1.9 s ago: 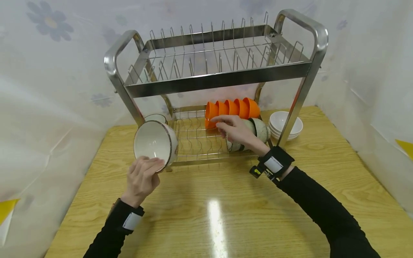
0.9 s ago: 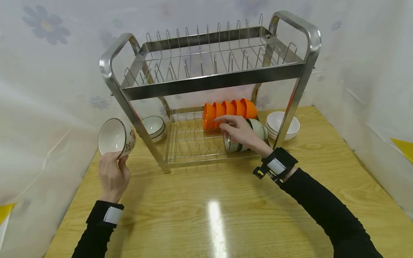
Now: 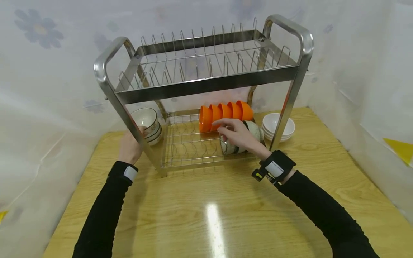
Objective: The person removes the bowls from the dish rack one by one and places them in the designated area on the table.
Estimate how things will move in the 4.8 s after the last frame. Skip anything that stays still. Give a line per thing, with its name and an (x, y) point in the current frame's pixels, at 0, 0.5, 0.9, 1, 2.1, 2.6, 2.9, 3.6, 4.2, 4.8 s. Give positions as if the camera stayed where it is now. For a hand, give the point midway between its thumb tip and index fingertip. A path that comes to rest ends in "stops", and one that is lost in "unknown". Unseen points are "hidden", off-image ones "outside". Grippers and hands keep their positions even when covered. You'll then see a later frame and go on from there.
left hand: (148, 132) (148, 130) (148, 131) (148, 131) (150, 135) (149, 131) (142, 132) (120, 122) (105, 123) (108, 126)
right hand: (217, 128) (219, 129) (218, 129) (218, 130) (223, 126) (222, 144) (229, 151) (229, 145) stops

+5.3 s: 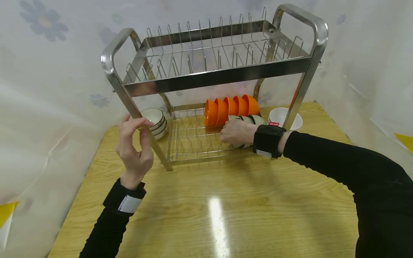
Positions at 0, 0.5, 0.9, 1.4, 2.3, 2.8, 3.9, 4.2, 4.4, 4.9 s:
gray-green bowl with blue fish pattern: (234, 132) (234, 131) (233, 131) (228, 128) (210, 132) (206, 137) (174, 155) (148, 153) (132, 154) (125, 150)
left hand: (145, 123) (173, 129) (180, 130) (188, 133) (214, 150) (209, 154) (175, 172) (149, 171) (136, 172) (131, 168)
right hand: (233, 139) (233, 140) (233, 140) (228, 139) (218, 144) (216, 149) (214, 128) (214, 129) stops

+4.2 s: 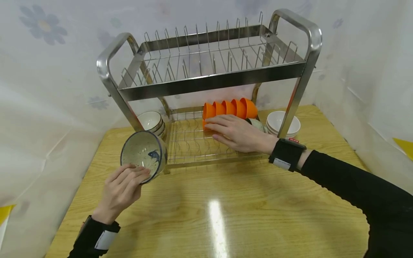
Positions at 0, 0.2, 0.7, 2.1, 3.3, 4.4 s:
gray-green bowl with blue fish pattern: (144, 156) (128, 158) (121, 153) (145, 153) stops
gray-green bowl with blue fish pattern: (239, 131) (239, 131) (239, 131) (239, 131) (239, 138) (240, 139)
left hand: (145, 174) (131, 175) (127, 171) (147, 168) (138, 155) (158, 170)
right hand: (211, 133) (212, 134) (212, 135) (230, 141) (247, 148) (246, 140)

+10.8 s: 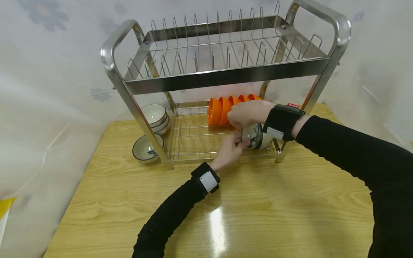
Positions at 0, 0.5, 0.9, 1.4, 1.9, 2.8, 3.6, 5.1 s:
gray-green bowl with blue fish pattern: (251, 135) (246, 131) (234, 124) (213, 135) (187, 169) (132, 153) (146, 145) (147, 146)
left hand: (250, 143) (244, 135) (230, 127) (207, 143) (179, 176) (130, 160) (149, 156) (133, 140)
right hand: (243, 123) (241, 115) (231, 114) (220, 116) (224, 122) (233, 127) (253, 128) (258, 121)

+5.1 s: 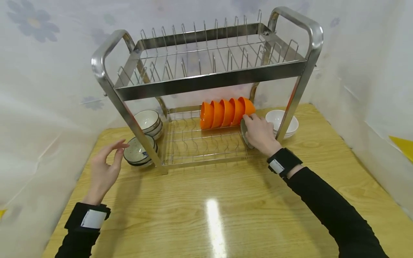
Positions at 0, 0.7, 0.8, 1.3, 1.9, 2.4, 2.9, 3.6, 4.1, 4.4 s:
gray-green bowl with blue fish pattern: (252, 133) (250, 124) (249, 124) (240, 127) (227, 139) (217, 149) (214, 152) (211, 154) (204, 154) (195, 156)
left hand: (126, 145) (132, 162) (140, 164) (173, 163) (207, 157) (218, 165) (218, 169) (213, 173) (206, 174) (198, 174)
right hand: (248, 123) (250, 114) (250, 114) (250, 114) (235, 128) (222, 138) (218, 140) (214, 140) (216, 135) (217, 135)

